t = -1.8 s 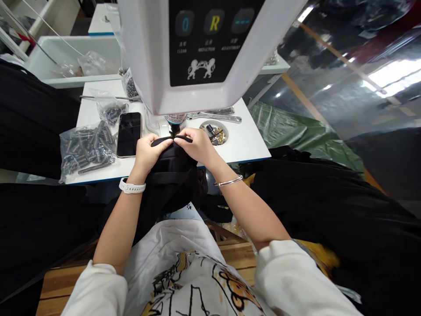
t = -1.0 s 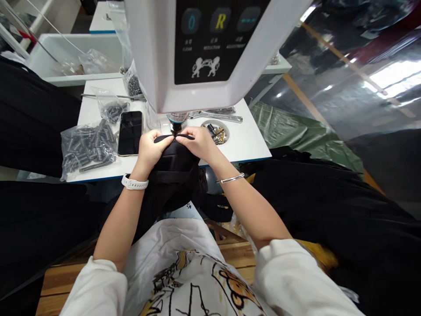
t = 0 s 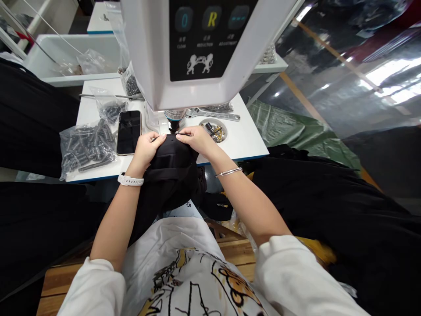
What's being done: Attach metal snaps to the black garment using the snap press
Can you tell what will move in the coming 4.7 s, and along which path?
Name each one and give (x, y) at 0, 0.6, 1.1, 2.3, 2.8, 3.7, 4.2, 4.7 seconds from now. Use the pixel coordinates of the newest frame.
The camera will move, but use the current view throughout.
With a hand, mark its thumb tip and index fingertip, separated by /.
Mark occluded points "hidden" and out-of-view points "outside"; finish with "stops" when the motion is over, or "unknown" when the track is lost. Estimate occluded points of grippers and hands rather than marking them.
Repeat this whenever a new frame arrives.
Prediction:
right hand: (177, 136)/(179, 142) (180, 140)/(182, 136) (184, 138)/(189, 136) stops

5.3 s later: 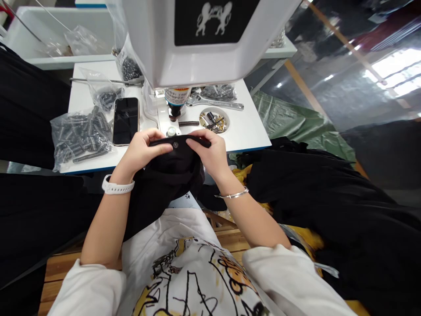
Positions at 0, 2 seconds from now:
black garment: (164, 178) (168, 211)
left hand: (172, 145)/(165, 145) (158, 238)/(156, 229)
right hand: (187, 140)/(189, 137) (205, 188)/(208, 190)

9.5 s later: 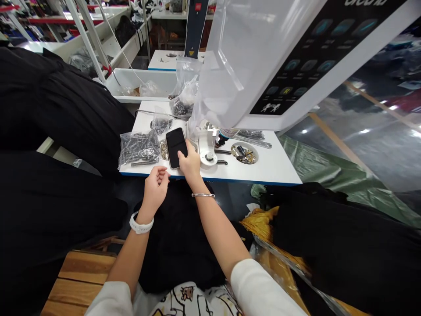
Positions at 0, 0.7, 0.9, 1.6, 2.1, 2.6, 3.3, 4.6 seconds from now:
left hand: (167, 176)/(167, 173) (174, 171)/(165, 145) (174, 171)/(166, 145) (170, 144)/(162, 136) (192, 163)/(174, 140) (188, 179)/(189, 163) (183, 210)/(188, 201) (180, 216)/(185, 211)
right hand: (180, 151)/(186, 138) (177, 171)/(190, 142) (180, 161)/(188, 141) (179, 179)/(186, 155) (230, 165)/(230, 158) (235, 161)/(233, 159) (220, 151)/(221, 148) (223, 146)/(228, 142)

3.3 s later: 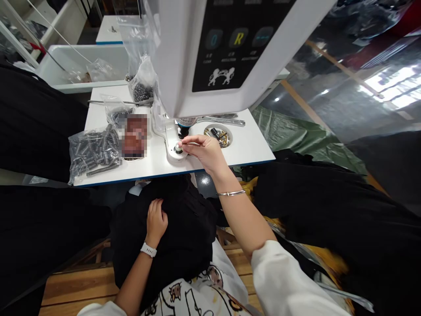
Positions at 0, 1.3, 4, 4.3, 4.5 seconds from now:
left hand: (162, 211)/(166, 200) (159, 218)/(163, 212) stops
right hand: (180, 146)/(183, 142) (182, 141)/(188, 134) unknown

